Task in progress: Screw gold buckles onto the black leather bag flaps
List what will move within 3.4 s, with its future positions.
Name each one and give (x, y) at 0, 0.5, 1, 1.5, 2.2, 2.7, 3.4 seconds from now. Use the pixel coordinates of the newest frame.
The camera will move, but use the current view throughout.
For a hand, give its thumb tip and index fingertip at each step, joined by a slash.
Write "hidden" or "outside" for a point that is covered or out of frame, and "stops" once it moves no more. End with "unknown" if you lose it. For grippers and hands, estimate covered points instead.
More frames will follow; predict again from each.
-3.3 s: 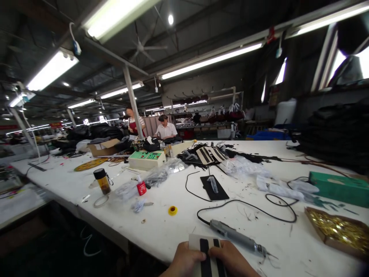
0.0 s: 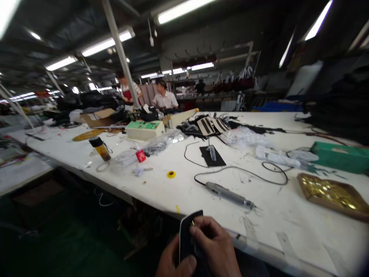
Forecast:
black and beige striped leather flap with wrapped handle: (190, 242) (182, 248) (183, 246) (184, 244) (182, 233) (182, 234) (182, 237)
right hand: (191, 228)/(195, 230) (192, 228)/(195, 224) (194, 227)/(189, 220) (197, 224)/(189, 216) (193, 222)/(186, 215) unknown

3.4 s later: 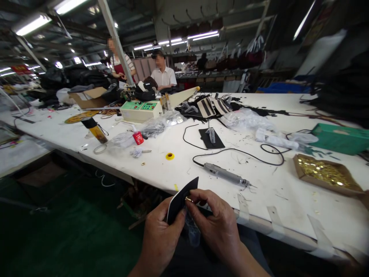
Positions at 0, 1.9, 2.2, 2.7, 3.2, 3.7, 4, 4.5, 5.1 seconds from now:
black and beige striped leather flap with wrapped handle: (182, 209) (198, 210) (202, 228) (202, 228) (207, 221) (212, 216) (220, 222) (227, 227) (220, 221)
left hand: (185, 208)/(187, 201) (197, 229)/(190, 198) (192, 207)/(193, 200) (204, 204)/(200, 197) (207, 197)/(205, 194) (212, 196)/(210, 196) (219, 203)/(217, 200) (226, 205)/(223, 202) (227, 196)/(223, 194)
right hand: (191, 201)/(191, 195) (198, 208)/(193, 212) (205, 203)/(203, 211) (209, 202)/(207, 209) (214, 198)/(218, 207) (217, 197)/(220, 206) (227, 204)/(227, 209) (233, 206)/(231, 207) (230, 197)/(232, 199)

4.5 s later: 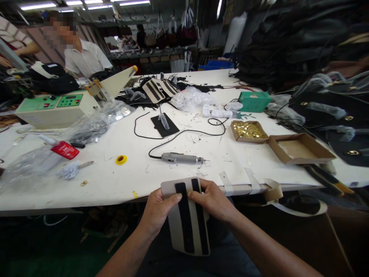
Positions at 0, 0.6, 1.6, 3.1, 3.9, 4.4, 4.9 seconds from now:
black and beige striped leather flap with wrapped handle: (186, 216) (180, 213) (194, 249) outside outside outside (209, 271)
small gold buckle: hidden hidden (190, 235) (214, 261) (213, 263) (212, 257) (208, 252)
left hand: (182, 194)/(181, 190) (182, 184)/(180, 182) (189, 254)/(193, 239) outside (202, 276)/(209, 265) (206, 273)/(214, 261) (200, 264)/(211, 257)
right hand: (188, 193)/(188, 193) (185, 183)/(188, 184) (198, 239)/(186, 237) (219, 270)/(212, 269) (220, 258)/(219, 266) (220, 258)/(216, 268) (218, 261)/(210, 255)

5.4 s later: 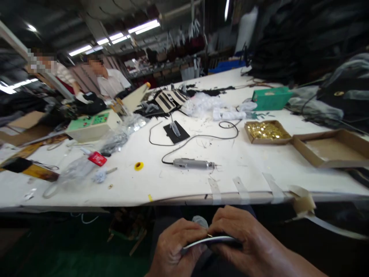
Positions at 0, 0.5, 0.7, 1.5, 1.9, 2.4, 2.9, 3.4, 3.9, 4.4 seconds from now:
black and beige striped leather flap with wrapped handle: (209, 242) (189, 215) (188, 218) (185, 220) (185, 217) (187, 213) (188, 208) (186, 215) stops
left hand: (202, 246)/(212, 238) (192, 199)/(193, 199) (189, 191)/(191, 191) (185, 186)/(187, 181) (186, 186)/(188, 180) (188, 186)/(189, 182) (189, 186)/(189, 183) (187, 186)/(187, 182) stops
right hand: (212, 240)/(210, 247) (198, 198)/(203, 201) (194, 190)/(199, 192) (189, 183)/(194, 185) (190, 179)/(190, 179) (193, 179)/(195, 173) (271, 169)/(269, 169) (264, 163)/(267, 166) (206, 174)/(209, 179) (187, 181)/(188, 183)

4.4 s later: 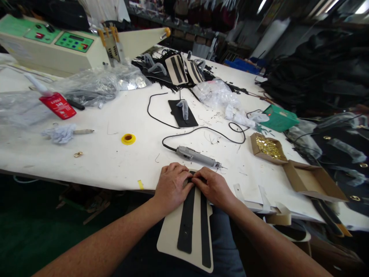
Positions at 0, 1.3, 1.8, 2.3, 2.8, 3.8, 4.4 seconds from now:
black and beige striped leather flap with wrapped handle: (188, 220) (186, 214) (187, 217) (186, 217) (186, 221) (185, 221) (188, 209)
gray corded electric screwdriver: (198, 158) (196, 158) (205, 147) (243, 147) (224, 155) (212, 158) (218, 158)
right hand: (194, 179)/(194, 181) (202, 168)/(201, 165) (214, 157)/(210, 152) (219, 153)/(220, 161) (199, 160)/(202, 169) (190, 164)/(197, 176) (212, 165)/(220, 159)

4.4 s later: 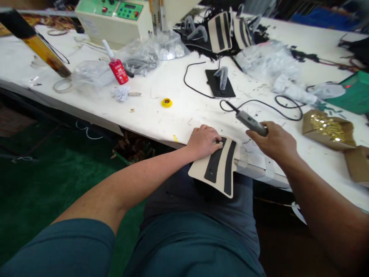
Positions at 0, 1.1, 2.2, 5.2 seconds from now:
black and beige striped leather flap with wrapped handle: (215, 165) (214, 161) (210, 163) (151, 156)
gray corded electric screwdriver: (256, 126) (266, 139) stops
small gold buckle: (132, 109) (132, 109) (132, 109) (138, 104)
left hand: (221, 144)/(220, 142) (221, 145)/(221, 142) (224, 146)/(224, 143) (141, 167)/(150, 159)
right hand: (248, 131)/(259, 128) (183, 197)/(181, 198) (249, 193)/(241, 190) (139, 107)/(140, 110)

